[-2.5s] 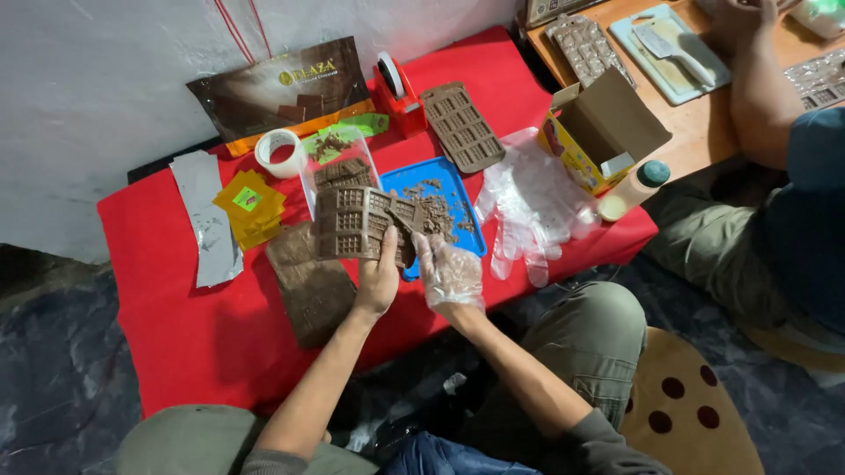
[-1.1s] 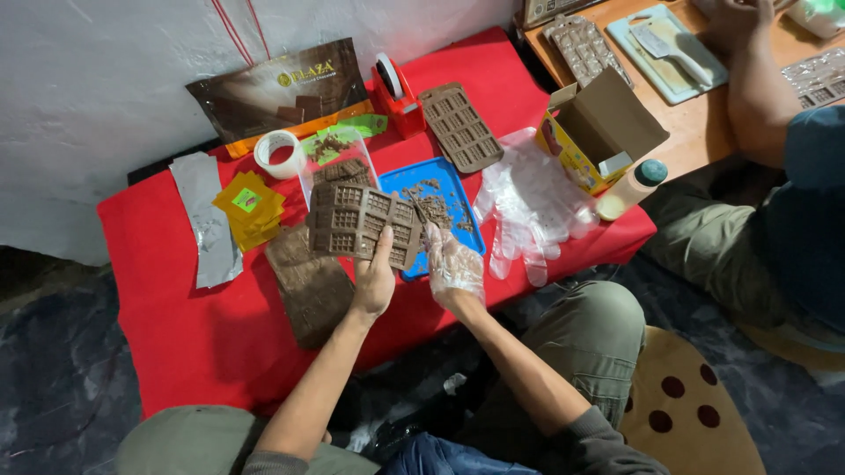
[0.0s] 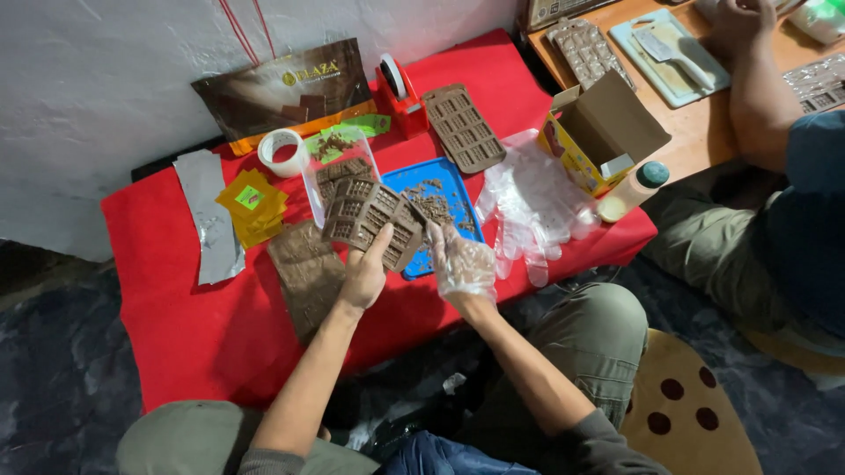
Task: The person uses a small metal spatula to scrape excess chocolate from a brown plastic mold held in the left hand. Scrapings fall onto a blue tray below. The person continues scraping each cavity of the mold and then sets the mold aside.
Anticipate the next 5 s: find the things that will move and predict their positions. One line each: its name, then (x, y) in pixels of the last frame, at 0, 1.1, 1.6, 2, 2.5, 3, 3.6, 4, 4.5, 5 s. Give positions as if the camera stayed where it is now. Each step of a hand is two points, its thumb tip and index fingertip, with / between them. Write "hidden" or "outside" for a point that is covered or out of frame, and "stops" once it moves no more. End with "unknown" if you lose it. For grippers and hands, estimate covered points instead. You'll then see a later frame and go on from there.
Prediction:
small metal spatula: (421, 215) (430, 224) (399, 226) (405, 215) (404, 217) (413, 208) (411, 205) (409, 212) (403, 203) (401, 217)
left hand: (398, 212)/(382, 204) (395, 235)/(374, 203) (377, 232)/(368, 207) (378, 226)/(379, 207) (379, 223)/(378, 202) (382, 222)/(387, 207) (381, 225)/(382, 206) (363, 218)/(361, 212) (372, 216)/(365, 216) (375, 219)/(363, 203)
right hand: (423, 217)/(433, 236) (434, 225)/(435, 244) (413, 236)/(424, 251) (416, 252)/(410, 233) (400, 238)/(421, 259) (401, 226)/(423, 251) (409, 220)/(426, 241) (411, 223)/(426, 242) (402, 225)/(422, 247) (407, 232)/(424, 255)

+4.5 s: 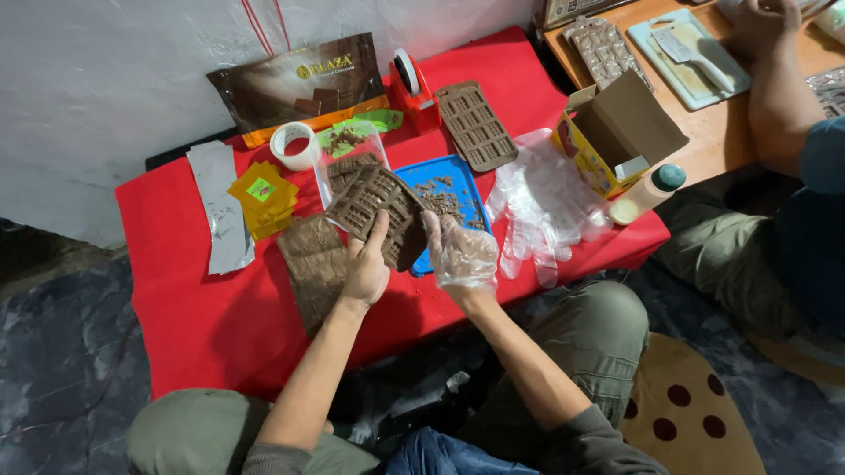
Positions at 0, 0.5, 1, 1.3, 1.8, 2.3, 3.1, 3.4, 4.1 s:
brown chocolate mold: (379, 212) (377, 212) (378, 212) (374, 209) (371, 213) (383, 212) (437, 263) (444, 250) (416, 246)
small metal spatula: (415, 201) (412, 214) (407, 224) (416, 205) (425, 209) (459, 198) (451, 180) (445, 180) (438, 215)
left hand: (383, 212)/(375, 212) (386, 216)/(374, 199) (395, 208)/(388, 195) (384, 208)/(377, 205) (364, 223)/(357, 225) (380, 204)/(386, 195) (411, 259)/(425, 221) (458, 271)/(429, 209) (413, 238)/(413, 212)
right hand: (414, 223)/(432, 245) (418, 230)/(434, 254) (417, 234)/(435, 255) (422, 231)/(438, 247) (431, 230)/(443, 237) (431, 220)/(438, 219) (432, 211)/(440, 209) (428, 214)/(436, 218) (454, 225)/(458, 222)

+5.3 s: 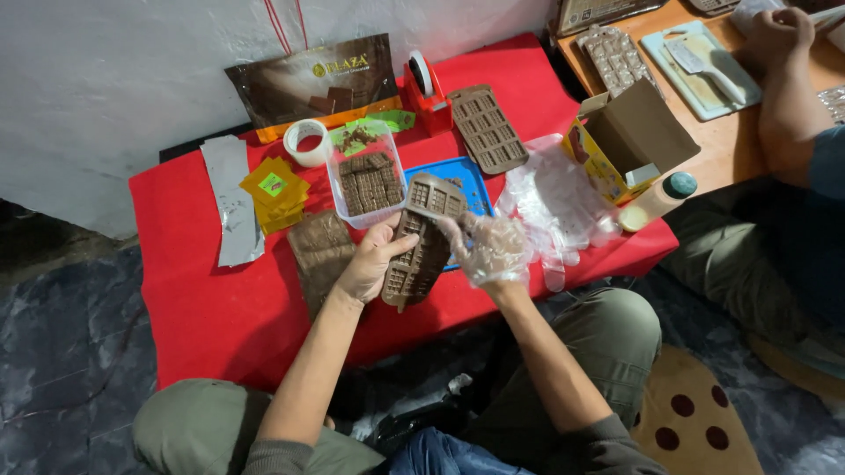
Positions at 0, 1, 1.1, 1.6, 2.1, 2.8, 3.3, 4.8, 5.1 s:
brown chocolate mold: (422, 240) (415, 246) (415, 246) (412, 245) (413, 242) (409, 241) (400, 245) (399, 223) (405, 225)
small metal spatula: (432, 216) (445, 226) (446, 226) (418, 219) (421, 213) (418, 216) (420, 214) (429, 226) (415, 226)
left hand: (426, 237)/(429, 214) (407, 213)/(402, 215) (385, 206)/(400, 206) (415, 225)/(412, 221) (400, 210)/(405, 215) (397, 212)/(402, 211) (404, 209)/(407, 211) (375, 214)/(393, 217) (381, 204)/(410, 208)
right hand: (448, 224)/(464, 237) (446, 226)/(453, 236) (441, 225)/(450, 239) (434, 231)/(440, 238) (436, 225)/(446, 239) (430, 230)/(445, 241) (434, 225)/(444, 235) (446, 233)/(461, 253) (432, 234)/(447, 248)

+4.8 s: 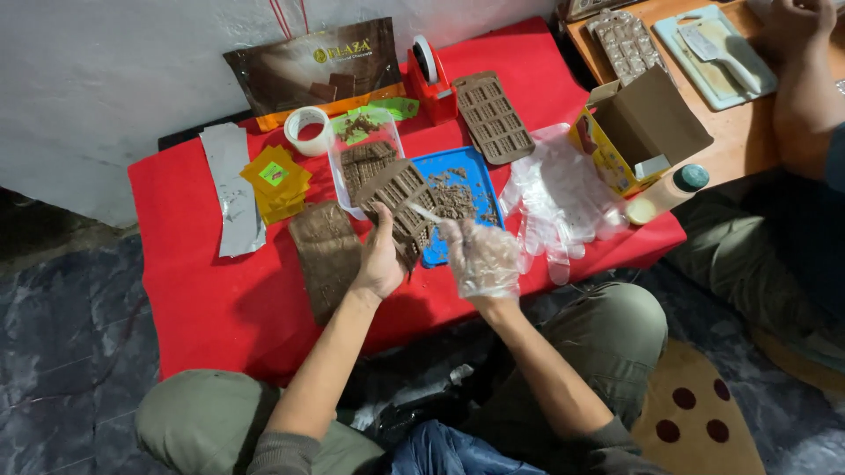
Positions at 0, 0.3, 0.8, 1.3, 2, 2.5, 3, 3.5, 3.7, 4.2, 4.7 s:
brown chocolate mold: (400, 212) (406, 216) (401, 214) (404, 211) (404, 211) (405, 214) (411, 219) (410, 232) (420, 243) stops
small metal spatula: (430, 216) (416, 216) (418, 215) (431, 206) (426, 208) (427, 209) (444, 195) (420, 224) (424, 212) (430, 223) (428, 220)
left hand: (375, 204)/(394, 206) (381, 194)/(411, 197) (375, 202)/(415, 194) (373, 199)/(414, 191) (372, 198)/(410, 194) (372, 197)/(413, 196) (393, 197)/(403, 201) (420, 230)/(415, 211) (435, 244)/(435, 225) (437, 246)/(434, 239) (433, 241)/(433, 229)
right hand: (448, 224)/(463, 243) (433, 224)/(449, 239) (430, 223)/(444, 245) (436, 216)/(449, 237) (435, 220)/(449, 241) (436, 218)/(455, 242) (450, 202)/(463, 224) (437, 223)/(451, 229) (443, 219)/(459, 217) (451, 228)/(459, 226) (447, 226)/(461, 222)

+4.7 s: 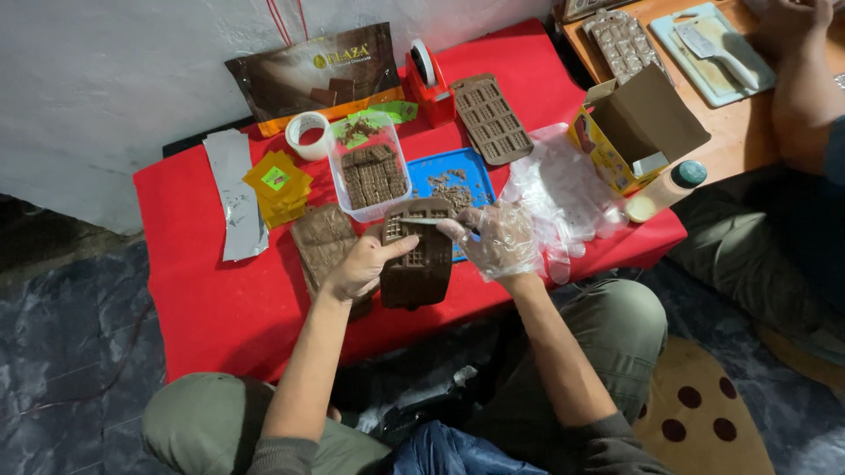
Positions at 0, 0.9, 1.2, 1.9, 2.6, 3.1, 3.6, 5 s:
brown chocolate mold: (417, 249) (404, 240) (407, 240) (398, 230) (400, 234) (399, 230) (401, 223) (417, 219)
small metal spatula: (428, 222) (432, 221) (432, 221) (436, 222) (426, 232) (430, 227) (436, 215) (460, 205)
left hand: (433, 242)/(432, 230) (408, 219)/(391, 231) (412, 225)/(410, 226) (395, 198)/(381, 207) (388, 197)/(368, 212) (385, 203)/(371, 214) (381, 192)/(386, 199) (392, 202)/(411, 194)
right hand: (447, 227)/(460, 224) (451, 226)/(468, 224) (447, 224)/(466, 222) (447, 223)/(464, 237) (445, 231)/(464, 234) (453, 227)/(468, 229) (447, 218)/(466, 224) (465, 202)/(471, 214)

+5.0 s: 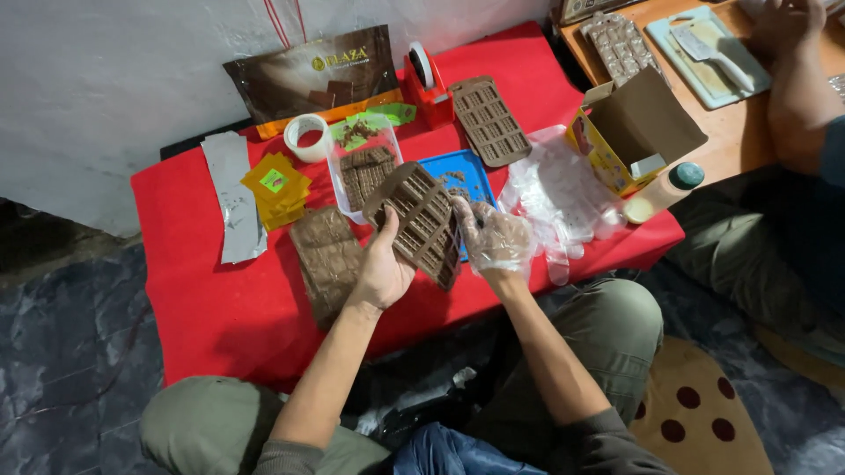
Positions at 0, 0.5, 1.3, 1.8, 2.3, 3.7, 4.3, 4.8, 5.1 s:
brown chocolate mold: (416, 222) (405, 215) (399, 202) (398, 201) (401, 208) (386, 216) (389, 218) (393, 207) (408, 240)
small metal spatula: (459, 207) (473, 188) (423, 223) (431, 203) (439, 199) (422, 196) (432, 195) (474, 182) (481, 174)
left hand: (392, 204)/(411, 196) (337, 197)/(387, 180) (401, 214)/(414, 206) (398, 211)/(409, 200) (402, 213)/(413, 210) (395, 205)/(400, 202) (398, 214)/(401, 208) (321, 218)/(377, 178) (305, 213)/(379, 198)
right hand: (464, 204)/(470, 216) (450, 209)/(455, 210) (442, 230)/(458, 245) (451, 215)/(466, 230) (452, 211)/(466, 229) (443, 212)/(458, 227) (447, 209)/(463, 224) (443, 198)/(445, 204) (449, 192)/(459, 196)

